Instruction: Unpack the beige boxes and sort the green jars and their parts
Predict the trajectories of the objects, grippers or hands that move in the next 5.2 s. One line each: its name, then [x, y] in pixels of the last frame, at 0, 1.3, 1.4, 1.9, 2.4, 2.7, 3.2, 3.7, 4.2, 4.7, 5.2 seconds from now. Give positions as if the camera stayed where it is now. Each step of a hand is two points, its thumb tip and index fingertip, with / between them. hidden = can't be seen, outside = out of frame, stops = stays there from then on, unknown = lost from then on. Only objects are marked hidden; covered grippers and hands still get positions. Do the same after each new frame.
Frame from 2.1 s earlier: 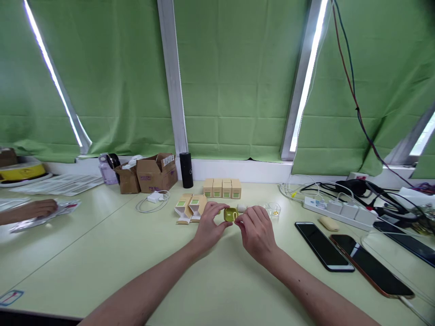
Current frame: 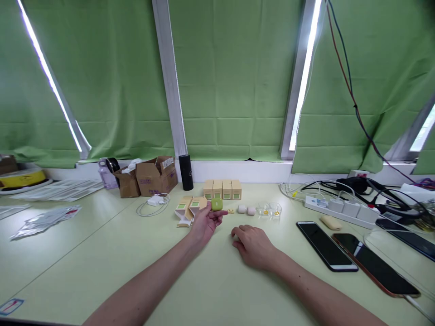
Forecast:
left hand: [212, 200]/[215, 209] [210, 206]/[211, 208] [210, 206]/[211, 208] [211, 205]/[211, 208] [212, 209]/[210, 214] [214, 211]/[210, 212] [218, 213]/[219, 200] [220, 213]/[223, 202] [228, 212]/[229, 201] [225, 230]/[230, 228] [222, 240]/[228, 238]
right hand: [238, 242]/[234, 239] [222, 216]/[220, 202] [221, 215]/[219, 201] [221, 214]/[219, 201] [229, 215]/[225, 198] [232, 223]/[227, 210] [230, 238]/[227, 235] [231, 240]/[226, 235] [231, 240]/[227, 235] [231, 241]/[229, 238] [245, 208]/[240, 204]

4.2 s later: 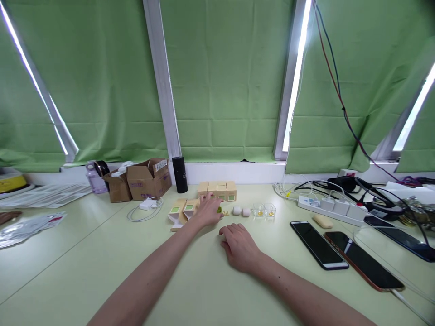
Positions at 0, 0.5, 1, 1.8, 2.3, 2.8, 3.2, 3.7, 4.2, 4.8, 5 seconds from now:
beige box with green label: [231, 192] [231, 192] [231, 192] [230, 194] [231, 195] [230, 211] [227, 227] [229, 228] [229, 228] [226, 223] [226, 220]
left hand: [223, 215]/[224, 203] [220, 234]/[225, 231] [217, 244]/[223, 242] [217, 244]/[220, 242] [218, 244]/[220, 241] [216, 230]/[219, 219] [216, 234]/[224, 215] [212, 233]/[221, 223] [214, 232]/[217, 218] [227, 231]/[223, 216] [222, 228]/[226, 216]
right hand: [226, 243]/[222, 238] [226, 244]/[224, 242] [240, 210]/[235, 206] [236, 198]/[233, 190] [236, 194]/[234, 189] [236, 207]/[242, 198] [233, 238]/[234, 219] [241, 229]/[240, 217] [245, 226]/[243, 213] [244, 226]/[244, 213] [244, 221]/[246, 208]

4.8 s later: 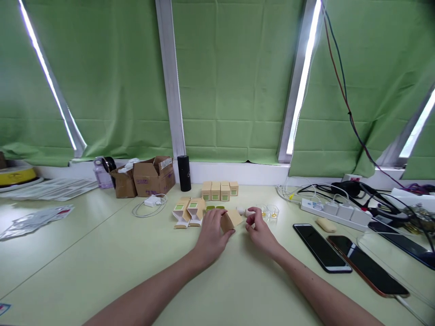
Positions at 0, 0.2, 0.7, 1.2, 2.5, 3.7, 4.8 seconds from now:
beige box with green label: [230, 221] [231, 217] [232, 220] [234, 226] [235, 226] [231, 226] [222, 207]
green jar lid with gold ring and pink sponge: hidden hidden hidden hidden hidden [235, 226] [245, 220]
left hand: [231, 229]/[228, 214] [226, 226]/[231, 214] [228, 229]/[235, 221] [233, 234]/[234, 222] [231, 235]/[236, 221] [230, 235]/[235, 214] [216, 217]/[219, 197]
right hand: [248, 225]/[248, 212] [248, 220]/[250, 208] [241, 233]/[242, 216] [242, 231]/[242, 215] [251, 224]/[238, 219] [241, 229]/[236, 223] [247, 212]/[250, 217]

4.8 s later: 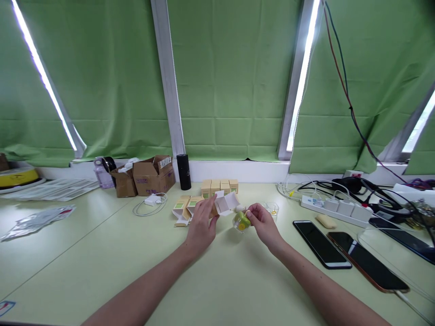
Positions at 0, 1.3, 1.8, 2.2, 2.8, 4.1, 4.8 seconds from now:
beige box with green label: [220, 205] [230, 215] [238, 208] [239, 206] [236, 210] [239, 214] [243, 217]
green jar lid with gold ring and pink sponge: [243, 217] [239, 233] stops
clear jar base: [240, 224] [239, 242] stops
left hand: [215, 215]/[217, 195] [223, 212]/[229, 208] [233, 224]/[232, 203] [238, 218]/[235, 200] [235, 221]/[233, 203] [236, 223]/[232, 211] [233, 218]/[233, 212]
right hand: [246, 210]/[248, 215] [235, 218]/[231, 218] [244, 210]/[239, 212] [245, 207]/[241, 209] [241, 213]/[239, 210] [244, 210]/[240, 210] [247, 208]/[241, 208]

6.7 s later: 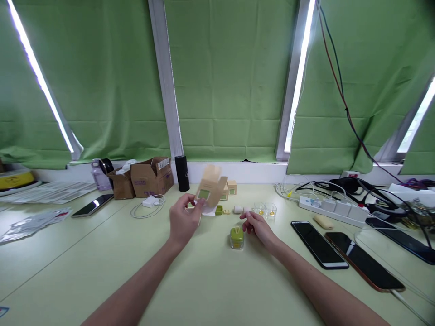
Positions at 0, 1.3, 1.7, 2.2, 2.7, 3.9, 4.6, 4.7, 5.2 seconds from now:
beige box with green label: [209, 191] [183, 238] stops
green jar lid with gold ring and pink sponge: [237, 234] [237, 234] [237, 234] [237, 234] [233, 220] [234, 215] [233, 224] [233, 223] [226, 216]
clear jar base: [237, 244] [237, 244] [237, 244] [238, 244] [233, 227] [240, 217] [238, 228] [238, 227] [239, 221]
left hand: [203, 200]/[199, 205] [177, 235]/[164, 248] [198, 228]/[196, 229] [235, 243]/[236, 230] [233, 221]/[229, 216] [228, 218]/[228, 213] [225, 220]/[227, 221] [225, 220]/[227, 221] [220, 213]/[220, 214]
right hand: [244, 211]/[242, 220] [243, 212]/[240, 222] [240, 219]/[241, 223] [240, 225]/[240, 222] [234, 229]/[233, 222] [239, 224]/[240, 210] [234, 234]/[234, 214] [234, 233]/[234, 214] [237, 229]/[238, 210]

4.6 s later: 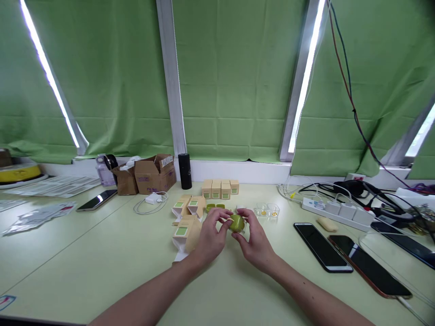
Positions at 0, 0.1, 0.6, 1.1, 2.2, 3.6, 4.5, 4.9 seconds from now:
green jar lid with gold ring and pink sponge: [236, 223] [236, 222] [229, 215] [224, 211] [225, 212] [227, 213] [241, 211] [242, 213]
clear jar base: [241, 226] [241, 226] [242, 220] [256, 209] [273, 213] hidden [277, 217] [277, 217]
left hand: [228, 218]/[230, 220] [228, 218]/[230, 220] [223, 211]/[223, 213] [221, 206]/[217, 211] [222, 207]/[218, 212] [224, 209]/[220, 214] [224, 208]/[225, 225] [225, 210]/[225, 224]
right hand: [237, 233]/[238, 213] [237, 232]/[238, 212] [240, 228]/[241, 209] [259, 213]/[256, 213] [284, 219]/[280, 218] [250, 221]/[246, 208] [245, 213]/[242, 210] [249, 212]/[243, 214]

